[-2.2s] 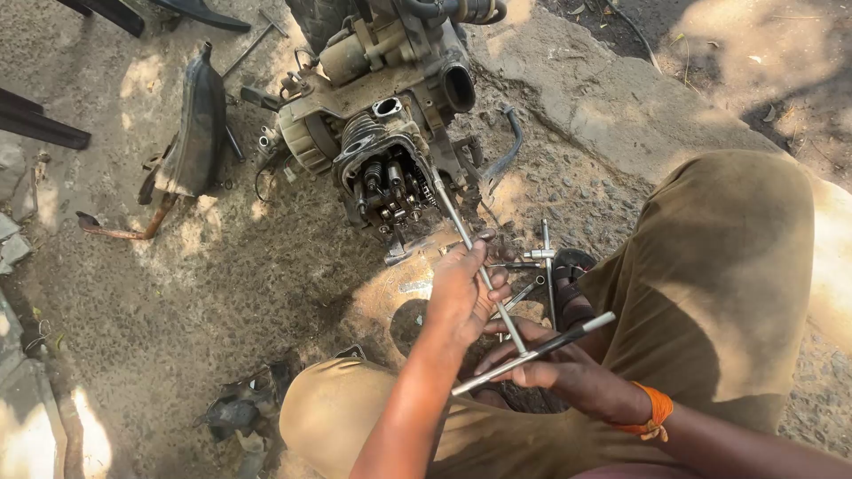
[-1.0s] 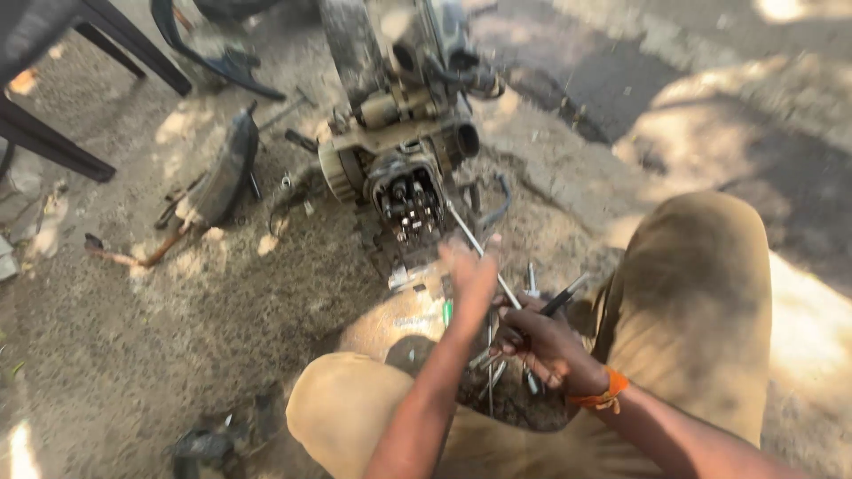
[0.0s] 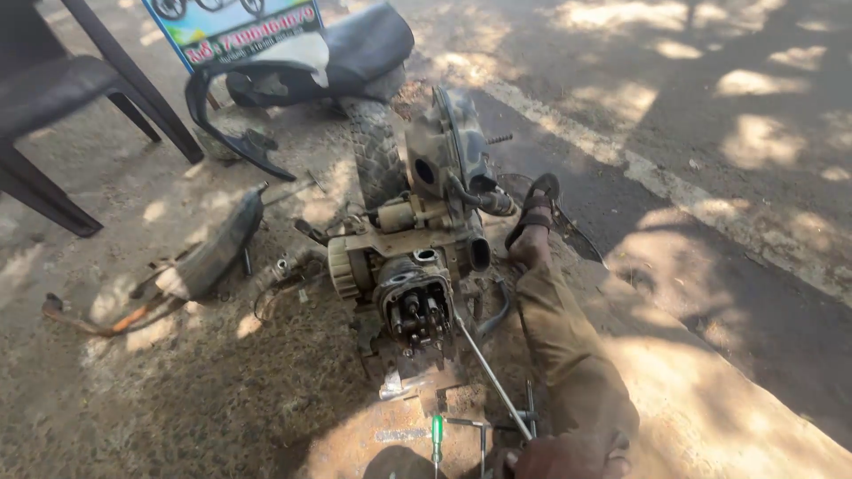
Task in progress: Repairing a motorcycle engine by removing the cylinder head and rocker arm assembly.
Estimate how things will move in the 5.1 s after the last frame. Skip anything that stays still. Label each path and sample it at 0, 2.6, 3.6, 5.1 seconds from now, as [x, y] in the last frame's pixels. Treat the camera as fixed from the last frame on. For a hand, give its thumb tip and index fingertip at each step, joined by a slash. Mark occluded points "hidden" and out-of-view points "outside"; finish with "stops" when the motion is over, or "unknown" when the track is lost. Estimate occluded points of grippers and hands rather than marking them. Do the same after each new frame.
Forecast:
steel T-handle socket wrench: [495, 382] [502, 409] [506, 386] [522, 375]
left hand: [619, 431]/[606, 413] outside [507, 367]/[531, 384] [530, 366]/[541, 381]
right hand: [571, 468]/[548, 464] outside [568, 401]/[562, 381] outside

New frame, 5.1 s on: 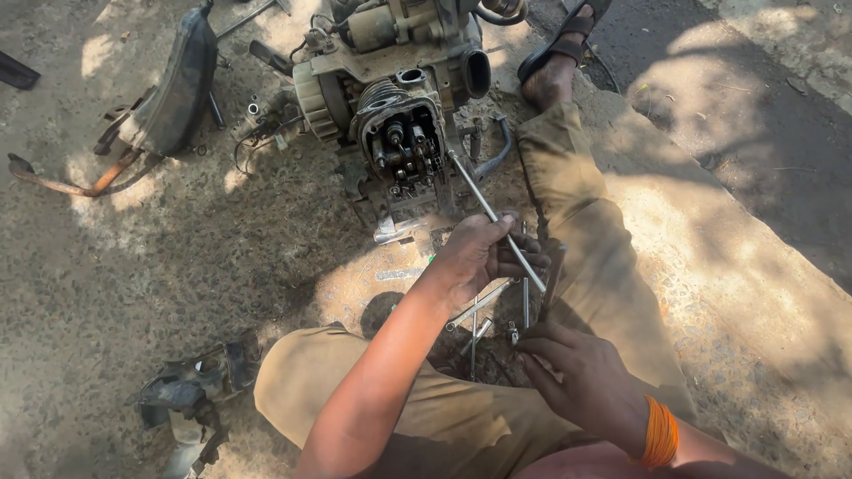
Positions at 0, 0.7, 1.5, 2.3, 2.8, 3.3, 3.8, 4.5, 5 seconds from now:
left hand: [509, 214]/[521, 229] [514, 217]/[520, 228] [513, 216]/[520, 230] [506, 209]/[520, 227] [507, 202]/[522, 220] [492, 193]/[518, 218] [494, 189]/[503, 201] [491, 184]/[508, 198] [483, 181]/[504, 199]
right hand: [525, 363]/[516, 348] [530, 356]/[519, 311] [484, 361]/[471, 308] [513, 325]/[534, 243] [538, 370]/[534, 312] [544, 315]/[550, 248] [537, 381]/[509, 316] [516, 344]/[527, 259] [553, 349]/[562, 272]

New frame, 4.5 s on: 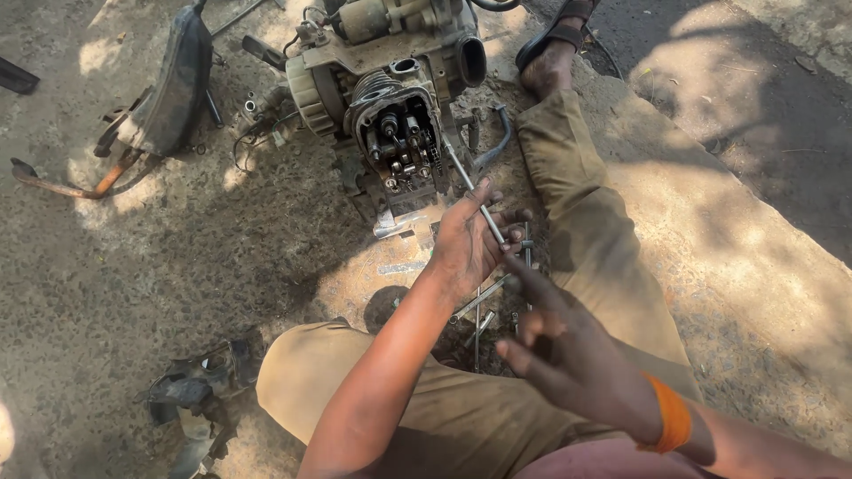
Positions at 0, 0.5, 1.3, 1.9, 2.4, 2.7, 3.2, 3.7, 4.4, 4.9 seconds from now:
steel T-handle socket wrench: [483, 213] [486, 222] [487, 222] [494, 222] [495, 224] [492, 223] [497, 229] stops
left hand: [480, 180]/[499, 193] [472, 177]/[495, 194] [469, 174]/[494, 189] [437, 171]/[512, 186] [438, 168]/[515, 185] [431, 166]/[505, 186] [438, 172]/[508, 193] [429, 163]/[506, 184] stops
right hand: [509, 343]/[519, 256] [548, 346]/[556, 267] [536, 354]/[537, 316] [501, 392]/[487, 317] [578, 317]/[592, 231] [493, 371]/[501, 317] [576, 332]/[599, 247] [524, 390]/[510, 310] [505, 391]/[499, 307] [571, 324]/[593, 234]

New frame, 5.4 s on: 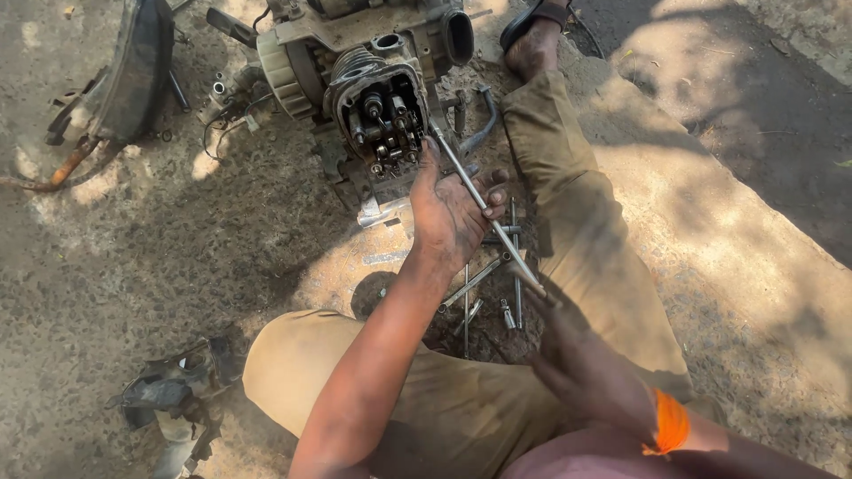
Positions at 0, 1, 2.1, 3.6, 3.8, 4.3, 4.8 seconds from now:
right hand: [536, 361]/[530, 288] [560, 311]/[567, 254] [519, 377]/[502, 310] [518, 370]/[502, 303] [566, 327]/[577, 294] [509, 387]/[493, 318] [505, 364]/[487, 288]

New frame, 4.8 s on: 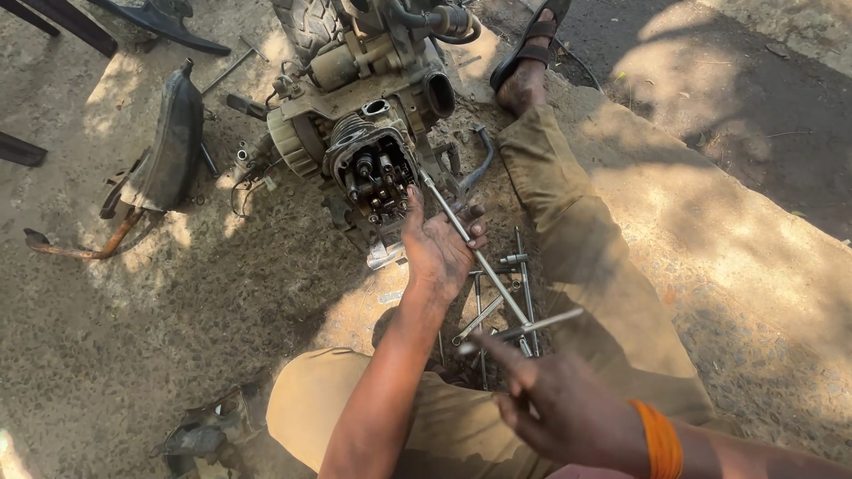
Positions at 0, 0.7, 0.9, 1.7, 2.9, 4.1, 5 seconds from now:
right hand: [502, 402]/[479, 327] [495, 403]/[473, 322] [527, 417]/[505, 343] [545, 351]/[549, 303] [529, 365]/[532, 286] [526, 377]/[522, 304] [536, 331]/[545, 267]

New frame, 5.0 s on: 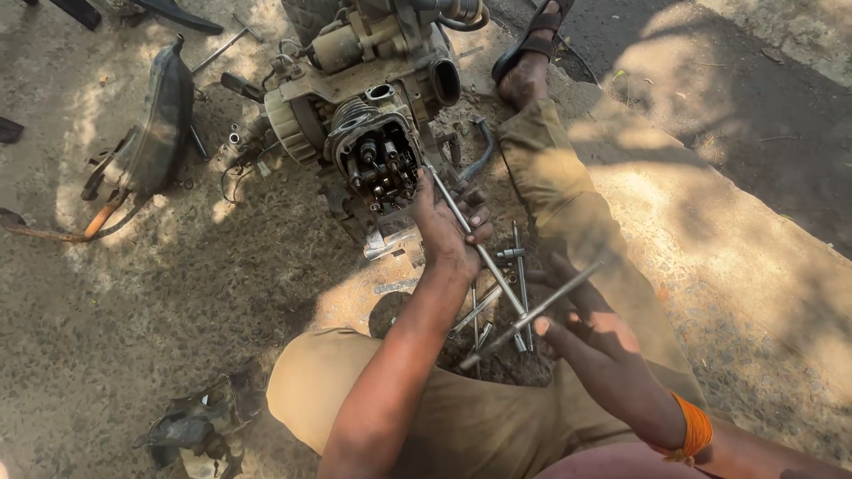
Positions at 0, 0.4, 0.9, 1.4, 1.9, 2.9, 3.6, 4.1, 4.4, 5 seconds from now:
steel T-handle socket wrench: [477, 243] [481, 247] [477, 245] [485, 259] [481, 253] [362, 219] [345, 218] [348, 222] [346, 221] [352, 230]
long engine bolt: hidden hidden hidden hidden hidden [446, 174] [430, 185] [432, 181] [443, 199] [435, 200]
left hand: [417, 175]/[464, 193] [419, 176]/[457, 197] [419, 177]/[460, 195] [421, 182]/[461, 198] [421, 180]/[465, 196] [349, 185]/[363, 191] [361, 174]/[339, 175] [362, 171]/[336, 175] [361, 172]/[330, 176] [361, 175]/[326, 184]
right hand: [541, 320]/[548, 258] [532, 408]/[549, 405] [535, 357]/[520, 334] [527, 404]/[552, 411] [516, 391]/[545, 394] [453, 182]/[450, 169] [435, 184]/[431, 182] [440, 192]/[439, 175] [430, 200]/[430, 187] [429, 203]/[429, 187]

